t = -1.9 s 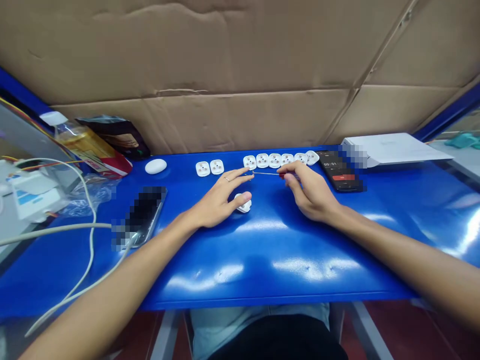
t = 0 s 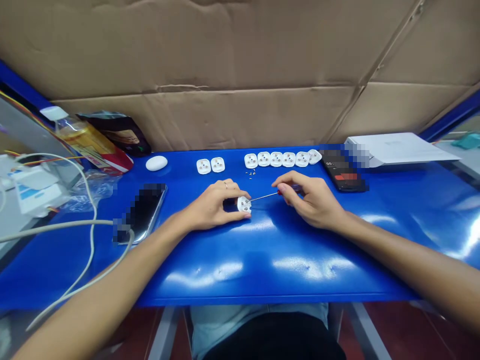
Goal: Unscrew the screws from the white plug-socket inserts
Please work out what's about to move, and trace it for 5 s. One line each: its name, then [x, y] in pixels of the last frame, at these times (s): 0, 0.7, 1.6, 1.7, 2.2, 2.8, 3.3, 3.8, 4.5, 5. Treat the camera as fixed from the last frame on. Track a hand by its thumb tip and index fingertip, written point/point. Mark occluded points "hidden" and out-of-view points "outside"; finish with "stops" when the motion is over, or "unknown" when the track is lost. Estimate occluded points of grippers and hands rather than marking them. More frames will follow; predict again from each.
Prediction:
red-collared screwdriver: [277, 193] [278, 191] [279, 192] [280, 191] [279, 190] [279, 191] [280, 191] [279, 191] [280, 191] [283, 177]
right hand: [279, 187]/[274, 189] [281, 191]/[277, 188] [283, 184]/[280, 184] [284, 186]/[280, 184] [282, 193]/[279, 183] [283, 185]/[279, 181] [284, 192]/[281, 184] [281, 192]/[280, 185] [282, 193]/[278, 186] [290, 177]/[284, 178]

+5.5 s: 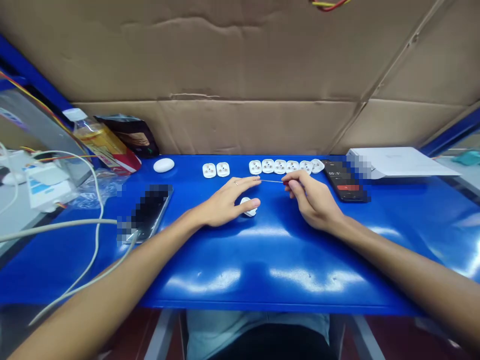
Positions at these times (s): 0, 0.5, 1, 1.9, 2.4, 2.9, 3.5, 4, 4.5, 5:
red-collared screwdriver: [284, 182] [287, 181] [281, 202] stops
left hand: [262, 202]/[264, 182] [257, 212]/[251, 188] [254, 215]/[256, 197] [255, 213]/[259, 196] stops
right hand: [290, 182]/[283, 183] [293, 179]/[287, 183] [290, 197]/[284, 204] [285, 201]/[277, 196] [284, 196]/[278, 191] [287, 198]/[279, 195] [286, 197]/[280, 193] [284, 198]/[282, 196] [286, 196]/[282, 194] [288, 202]/[282, 196]

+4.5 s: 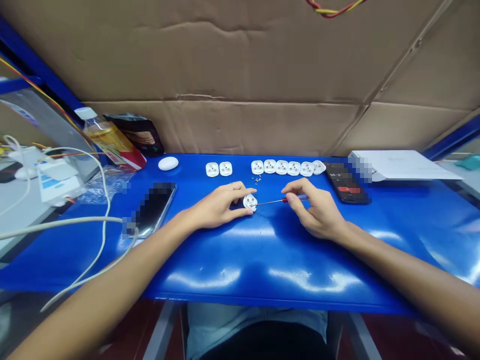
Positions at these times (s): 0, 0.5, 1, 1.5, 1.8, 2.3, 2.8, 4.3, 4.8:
red-collared screwdriver: [283, 200] [283, 199] [284, 200] [283, 201] [282, 201] [284, 196] [286, 182] [288, 182] [287, 186]
white plug-socket insert: [250, 203] [250, 203] [251, 203] [251, 203] [251, 203] [250, 202] [254, 202] hidden [240, 168]
left hand: [255, 213]/[261, 193] [255, 213]/[261, 194] [256, 212]/[261, 193] [256, 212]/[261, 193] [255, 212]/[261, 194] [255, 211]/[260, 194] [260, 199]/[265, 189] unknown
right hand: [288, 196]/[284, 194] [289, 202]/[283, 195] [288, 200]/[283, 195] [290, 197]/[284, 199] [287, 199]/[282, 198] [289, 194]/[284, 194] [292, 182]/[285, 182] stops

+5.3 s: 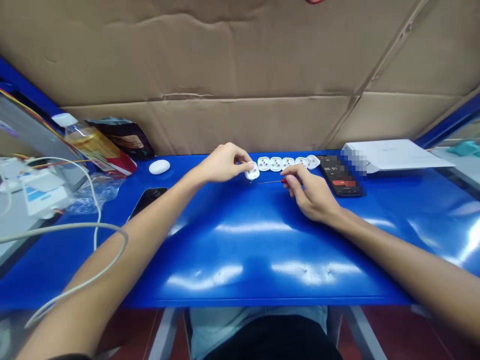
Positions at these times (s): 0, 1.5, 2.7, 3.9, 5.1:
red-collared screwdriver: [283, 181] [272, 195] [273, 195] [279, 199] [279, 196]
white plug-socket insert: [252, 171] [244, 206] [244, 206] stops
left hand: [255, 167]/[254, 171] [248, 216]/[253, 200] [249, 216]/[253, 201] [253, 219]/[258, 204] [252, 215]/[258, 198]
right hand: [287, 177]/[281, 177] [275, 194]/[273, 193] [275, 196]/[275, 194] [279, 195]/[277, 197] [280, 198]/[281, 191]

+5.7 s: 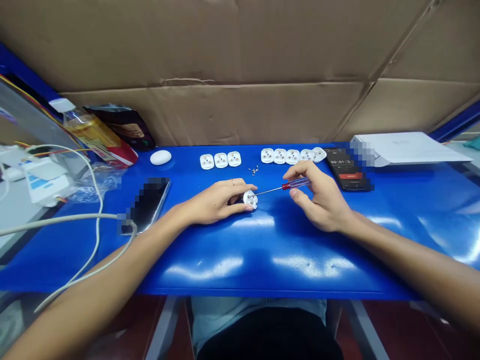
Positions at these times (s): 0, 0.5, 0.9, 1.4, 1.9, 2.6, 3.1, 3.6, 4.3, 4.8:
red-collared screwdriver: [283, 187] [283, 189] [283, 188] [282, 188] [281, 187] [280, 190] [280, 189] [283, 174] [288, 174] [289, 175]
left hand: [254, 209]/[261, 191] [254, 208]/[261, 190] [254, 208]/[261, 190] [254, 208]/[261, 190] [254, 208]/[259, 191] [254, 209]/[260, 191] [254, 209]/[260, 191] [253, 194]/[259, 182] [253, 194]/[250, 182] [247, 180]/[255, 176]
right hand: [287, 188]/[285, 182] [286, 183]/[285, 181] [285, 185]/[284, 184] [284, 187]/[283, 184] [287, 188]/[283, 186] [284, 189]/[282, 187] [287, 197]/[281, 194] [289, 177]/[285, 173] [293, 175]/[291, 174] [291, 175]/[290, 175]

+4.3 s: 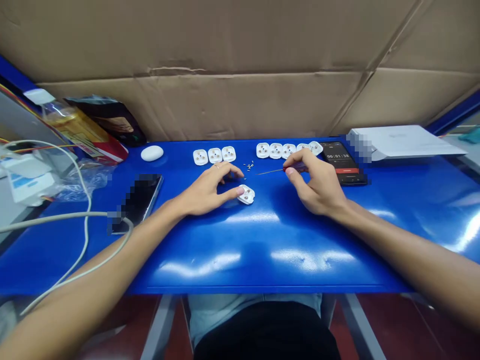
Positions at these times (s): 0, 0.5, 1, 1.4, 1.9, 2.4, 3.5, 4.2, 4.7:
red-collared screwdriver: [283, 169] [285, 169] [282, 181] stops
left hand: [248, 190]/[246, 177] [241, 175]/[251, 171] [250, 211]/[252, 184] [249, 207]/[253, 189] [251, 212]/[257, 197] [251, 209]/[257, 192] stops
right hand: [289, 169]/[286, 168] [287, 169]/[286, 170] [287, 179]/[286, 180] [283, 179]/[282, 180] [282, 184]/[278, 179] [283, 183]/[282, 177] stops

